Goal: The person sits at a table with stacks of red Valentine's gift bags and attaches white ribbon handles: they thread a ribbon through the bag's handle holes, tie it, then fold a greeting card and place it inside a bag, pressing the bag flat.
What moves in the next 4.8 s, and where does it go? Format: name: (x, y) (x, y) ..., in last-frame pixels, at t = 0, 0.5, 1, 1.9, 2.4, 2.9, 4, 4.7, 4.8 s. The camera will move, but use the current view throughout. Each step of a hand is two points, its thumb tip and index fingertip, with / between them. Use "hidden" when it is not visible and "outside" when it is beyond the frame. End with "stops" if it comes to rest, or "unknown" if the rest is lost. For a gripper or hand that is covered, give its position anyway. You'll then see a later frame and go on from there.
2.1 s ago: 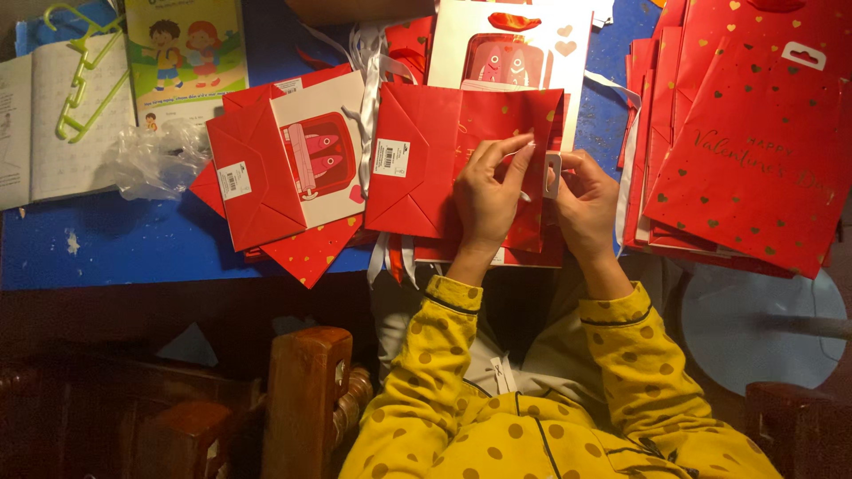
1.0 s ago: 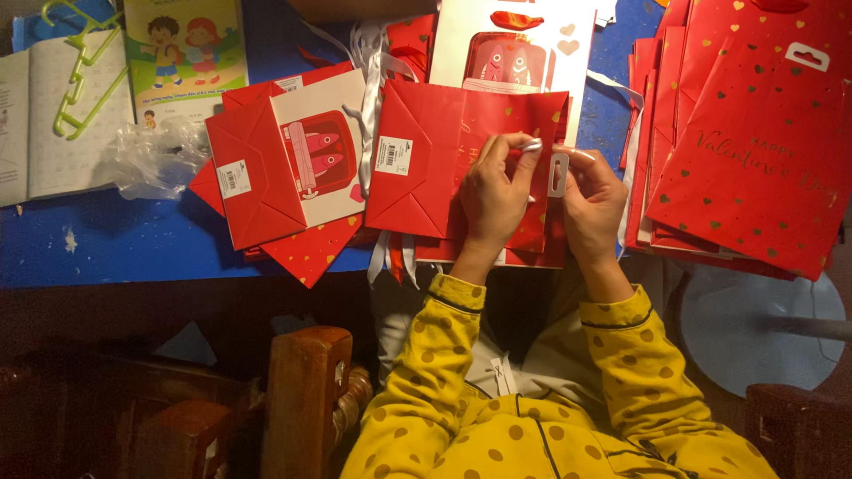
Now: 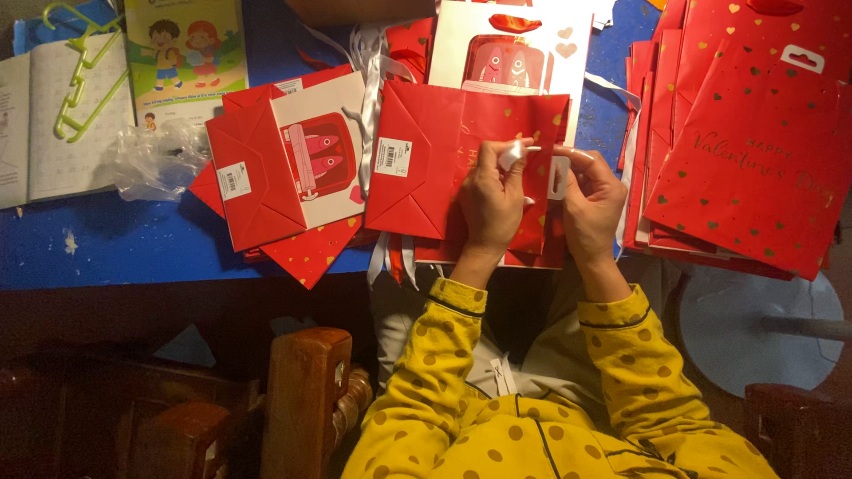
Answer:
white ribbon handle: (513, 156) (527, 172) (512, 179) (477, 176) (468, 152) stops
left hand: (525, 149)/(514, 147) (540, 152)/(533, 141) (534, 152)/(530, 149) (502, 181)/(474, 147) (528, 193)/(523, 186) (527, 193)/(527, 173) (526, 190)/(523, 182) stops
right hand: (558, 165)/(556, 151) (561, 166)/(559, 148) (555, 161)/(555, 154) (554, 163)/(579, 125) (555, 168)/(562, 140) (541, 195)/(544, 175) (544, 200)/(538, 178) (551, 193)/(556, 173) (551, 192)/(552, 180)

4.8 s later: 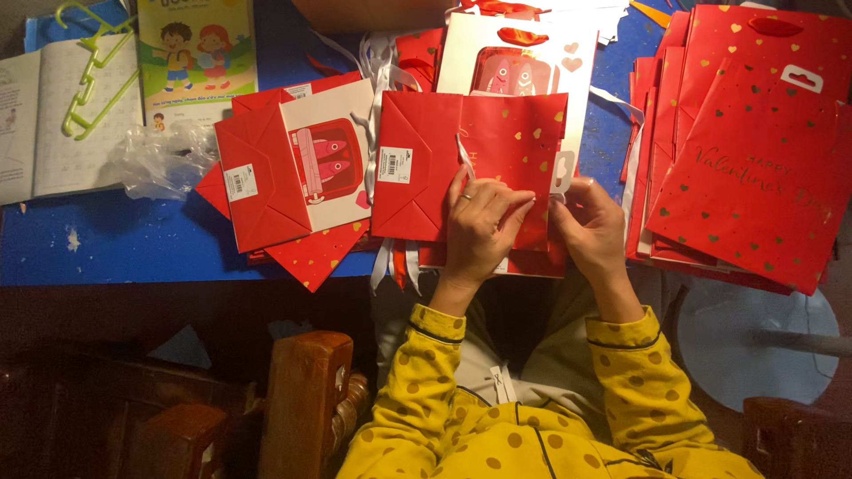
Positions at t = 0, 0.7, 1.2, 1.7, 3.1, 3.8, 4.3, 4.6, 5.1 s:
white ribbon handle: (466, 161) (470, 161) (474, 161) (474, 160) (560, 214) (564, 212) (573, 192) (572, 206) (570, 220)
right hand: (551, 201)/(553, 190) (556, 199)/(558, 169) (546, 212)/(540, 197) (548, 215)/(534, 194) (551, 216)/(547, 189) (551, 215)/(548, 195) (555, 204)/(561, 180) (560, 205)/(567, 186) (567, 198)/(572, 195)

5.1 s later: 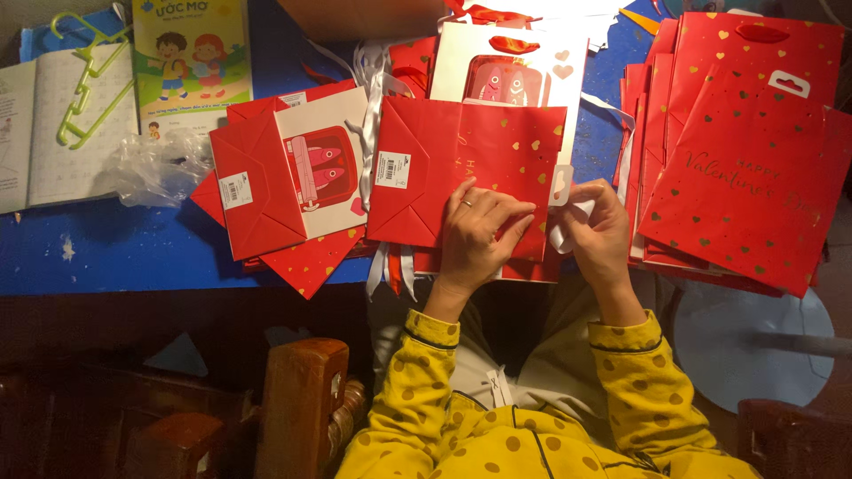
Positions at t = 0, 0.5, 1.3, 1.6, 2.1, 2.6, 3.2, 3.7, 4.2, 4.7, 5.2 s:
red gift bag with gold hearts: (465, 177) (463, 177) (466, 176) (466, 176) (465, 178) (467, 176) (468, 177) (466, 179) (458, 193) stops
white ribbon handle: (566, 224) (565, 217) (556, 221) (559, 219) (568, 212) (571, 214) (573, 218) (598, 206) (518, 199) (423, 72) hidden
left hand: (529, 217)/(529, 208) (530, 217)/(532, 204) (527, 216)/(528, 194) (528, 213)/(523, 198) (527, 214)/(525, 203) (530, 217)/(524, 211) (533, 216)/(522, 208) (543, 215)/(528, 184) (473, 209)/(469, 201) (415, 213)/(405, 195) (381, 206)/(364, 175)
right hand: (562, 202)/(567, 199) (559, 200)/(565, 173) (542, 219)/(536, 197) (547, 220)/(540, 195) (550, 207)/(545, 198) (552, 211)/(542, 200) (565, 203)/(551, 189) (611, 193)/(613, 183) (563, 206)/(552, 184) (397, 48)/outside (412, 167)/(390, 119)

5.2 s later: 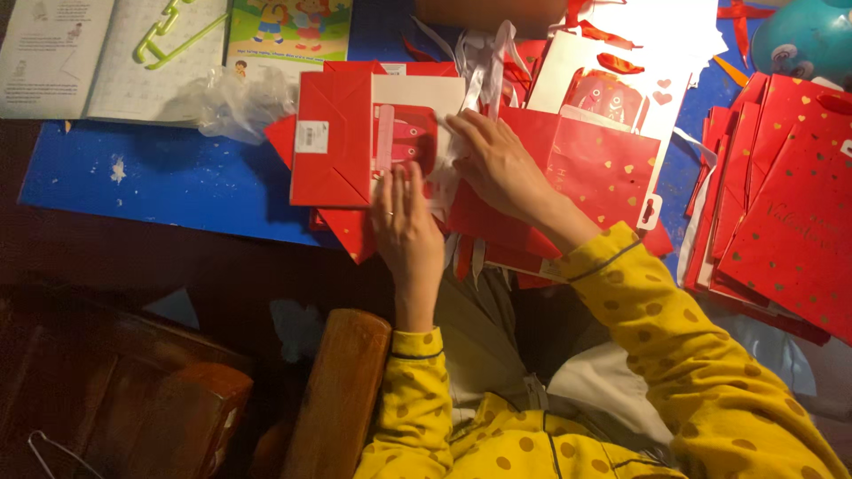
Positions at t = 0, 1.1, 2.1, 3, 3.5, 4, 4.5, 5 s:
red gift bag with gold hearts: (556, 186) (556, 186) (687, 175) (358, 141) stops
white 'Packed with Love' gift bag: (606, 96) (606, 96) (606, 96) (606, 96) (595, 138) (624, 137) (613, 171) (606, 224)
red and white gift bag with barcode: (377, 140) (396, 71) stops
left hand: (419, 197)/(411, 163) (476, 219)/(466, 189) (557, 252)/(516, 193) (450, 211)/(414, 176) (548, 216)/(548, 178) (529, 230)/(536, 200) (487, 259)/(461, 214) (387, 247)/(368, 200)
right hand: (458, 165)/(450, 114) (531, 233)/(528, 188) (711, 257)/(728, 241) (496, 237)/(480, 207) (543, 246)/(559, 202) (627, 217)/(617, 188) (641, 236)/(632, 223) (578, 290)/(570, 272)

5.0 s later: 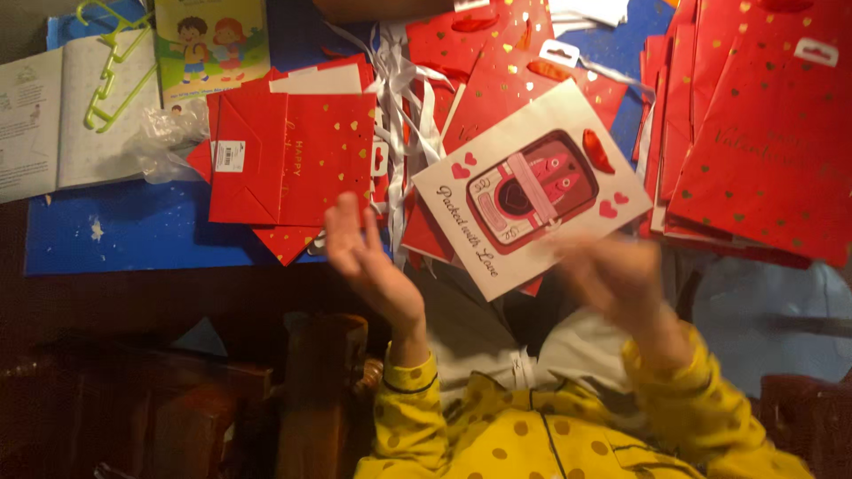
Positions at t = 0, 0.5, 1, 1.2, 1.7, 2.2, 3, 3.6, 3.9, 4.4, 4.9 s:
white 'Packed with Love' gift bag: (532, 189) (486, 205) (482, 205) (481, 206) (477, 208) (475, 207) (482, 213) stops
red ribbon handle: (598, 150) (598, 150) (536, 194) (533, 198) (530, 210) (509, 203) (529, 200) (520, 196) (524, 194) (525, 198) (505, 199)
left hand: (358, 250)/(338, 207) (538, 192)/(513, 154) (533, 185)/(520, 189) (529, 192)/(518, 196) (523, 203)/(511, 204) (496, 203)/(497, 208) (547, 194)/(525, 173) (501, 179)/(502, 182) (547, 193)/(526, 169) (521, 177)/(507, 174) (527, 185)/(517, 184)
right hand: (562, 253)/(550, 237) (552, 214)/(562, 171) (544, 192)/(550, 146) (532, 190)/(539, 143) (551, 186)/(550, 171) (545, 198)/(537, 188) (565, 178)/(556, 170) (568, 176)/(561, 170) (567, 177)/(560, 171) (559, 182)/(554, 177) (550, 189)/(547, 182)

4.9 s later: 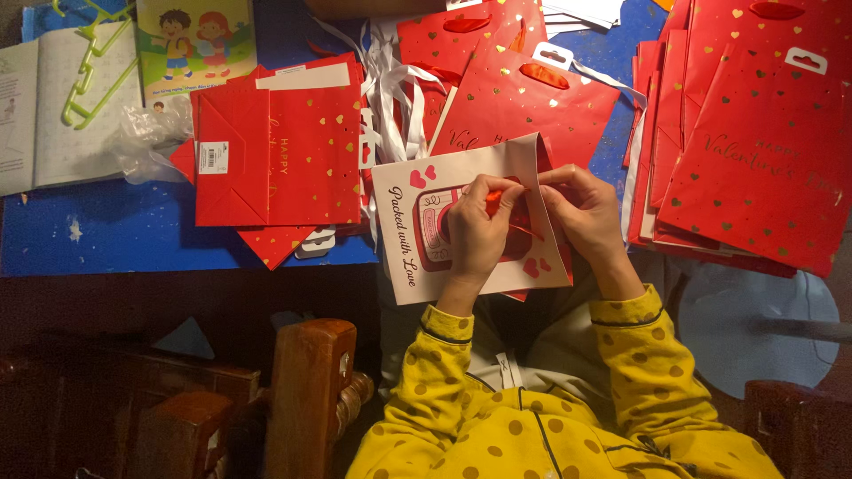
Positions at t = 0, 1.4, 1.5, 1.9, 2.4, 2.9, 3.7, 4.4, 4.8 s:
white 'Packed with Love' gift bag: (471, 218) (471, 218) (471, 218) (471, 218) (471, 217) (471, 218) (471, 219) (455, 204) (458, 202)
red ribbon handle: (497, 200) (484, 194) (484, 191) (499, 196) (497, 205) (496, 218) (464, 177) (447, 167) (447, 165)
left hand: (518, 186)/(509, 185) (507, 178)/(500, 179) (513, 182)/(502, 180) (526, 187)/(510, 185) (527, 188)/(511, 183) (514, 187)/(505, 185) (535, 232)/(524, 228) (519, 223)/(507, 217) (523, 216)/(512, 213)
right hand: (541, 190)/(539, 183) (539, 191)/(536, 186) (539, 190)/(536, 185) (537, 190)/(535, 188) (542, 188)/(539, 187) (539, 190)/(536, 187) (545, 187)/(541, 177) (538, 218)/(531, 206) (553, 196)/(548, 188)

